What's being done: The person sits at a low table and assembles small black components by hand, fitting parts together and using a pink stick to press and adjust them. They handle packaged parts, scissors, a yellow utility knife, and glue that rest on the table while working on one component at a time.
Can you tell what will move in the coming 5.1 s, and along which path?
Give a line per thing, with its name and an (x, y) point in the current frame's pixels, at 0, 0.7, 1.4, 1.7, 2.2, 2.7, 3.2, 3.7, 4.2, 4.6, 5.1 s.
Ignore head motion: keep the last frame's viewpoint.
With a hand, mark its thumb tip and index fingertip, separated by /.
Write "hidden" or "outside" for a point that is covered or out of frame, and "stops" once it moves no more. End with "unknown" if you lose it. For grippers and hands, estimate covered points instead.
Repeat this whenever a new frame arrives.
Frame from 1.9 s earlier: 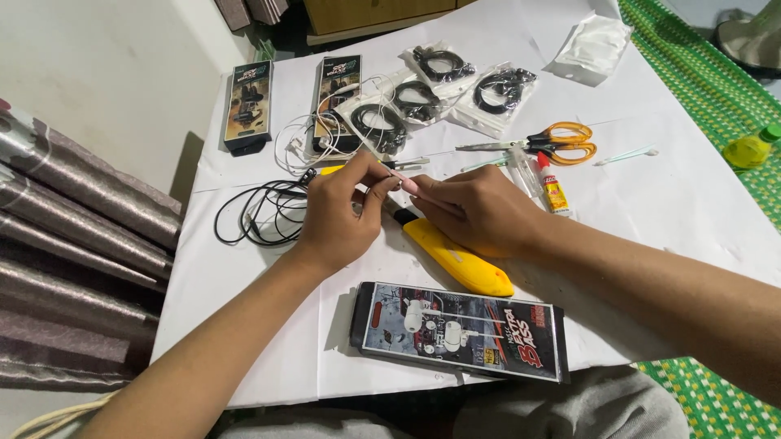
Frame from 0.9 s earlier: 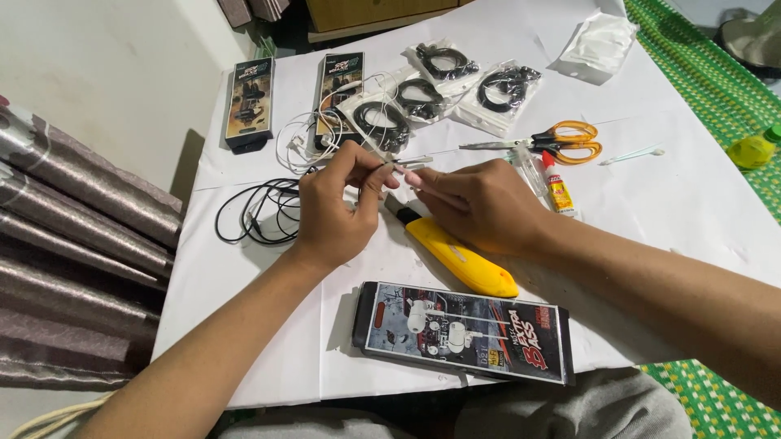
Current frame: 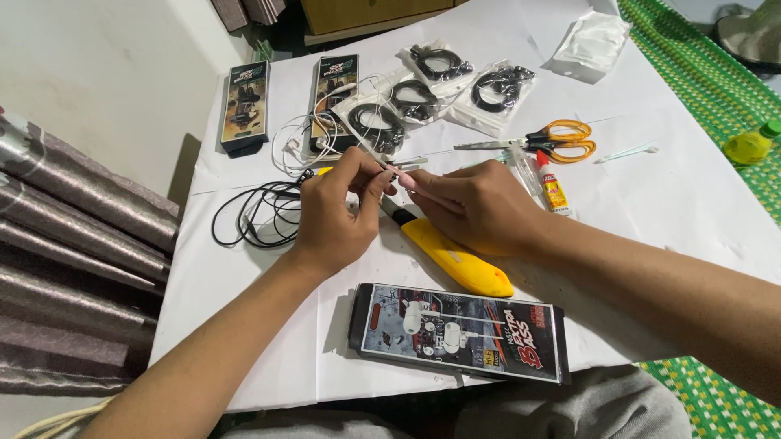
pink stick tool: (409, 182) (410, 181) (409, 182) (410, 182) (409, 182) (411, 182) (412, 185) (412, 184) (412, 164) (405, 182) (412, 174)
black wired earbud: (393, 176) (394, 174) (396, 177) (393, 172) (389, 170) (386, 168) (398, 178) (391, 173) (367, 162) (366, 162) (377, 162)
left hand: (391, 167)/(386, 184) (390, 168)/(386, 182) (393, 173)/(388, 184) (392, 167)/(385, 180) (385, 164)/(381, 178) (381, 164)/(379, 174) (397, 171)/(391, 175) (384, 165)/(383, 171) (345, 144)/(362, 159) (354, 143)/(367, 157) (368, 151)/(372, 152)
right hand: (416, 197)/(404, 188) (417, 195)/(407, 190) (417, 197)/(409, 193) (418, 196)/(406, 188) (415, 196)/(410, 193) (418, 197)/(412, 193) (419, 199)/(416, 196) (420, 197)/(412, 192) (427, 176)/(418, 167) (421, 193)/(409, 187) (427, 180)/(417, 176)

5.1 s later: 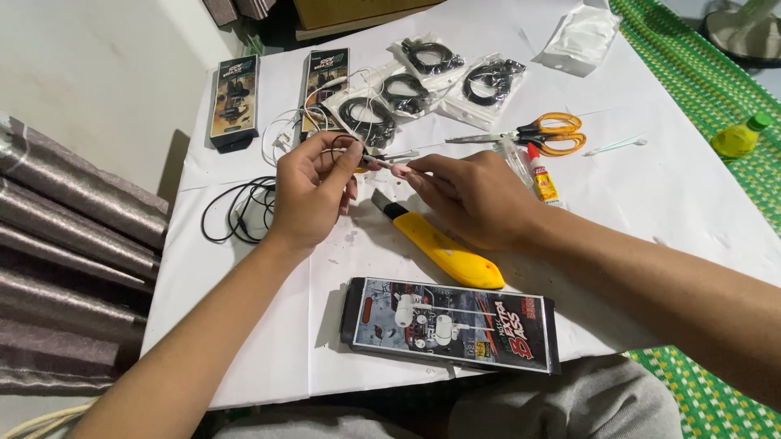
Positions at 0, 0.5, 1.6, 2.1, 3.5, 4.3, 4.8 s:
black wired earbud: (365, 157) (365, 158) (378, 182) (368, 167) (359, 168) (354, 170) (364, 179)
left hand: (356, 146)/(361, 148) (354, 146)/(359, 149) (385, 163)/(386, 171) (367, 150)/(371, 160) (352, 160)/(359, 156) (357, 168)/(353, 165) (377, 182)/(366, 183)
right hand: (415, 174)/(405, 171) (415, 178)/(404, 168) (414, 194)/(390, 177) (412, 198)/(386, 180) (426, 177)/(430, 166) (422, 175)/(437, 173) (411, 176)/(436, 170)

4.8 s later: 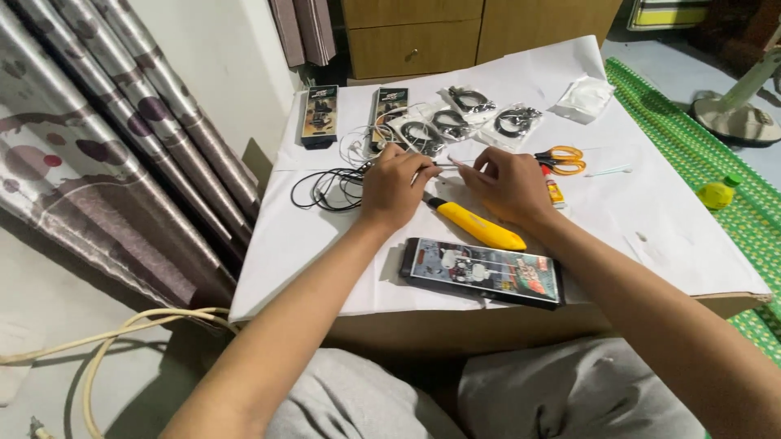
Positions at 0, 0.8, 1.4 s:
pink stick tool: (459, 163) (497, 129) (474, 149)
black wired earbud: (430, 168) (342, 206) (362, 203)
left hand: (439, 171)/(429, 172) (347, 204)/(354, 195) (362, 217)/(359, 186)
right hand: (462, 171)/(479, 172) (501, 140)/(504, 153) (469, 178)/(474, 169)

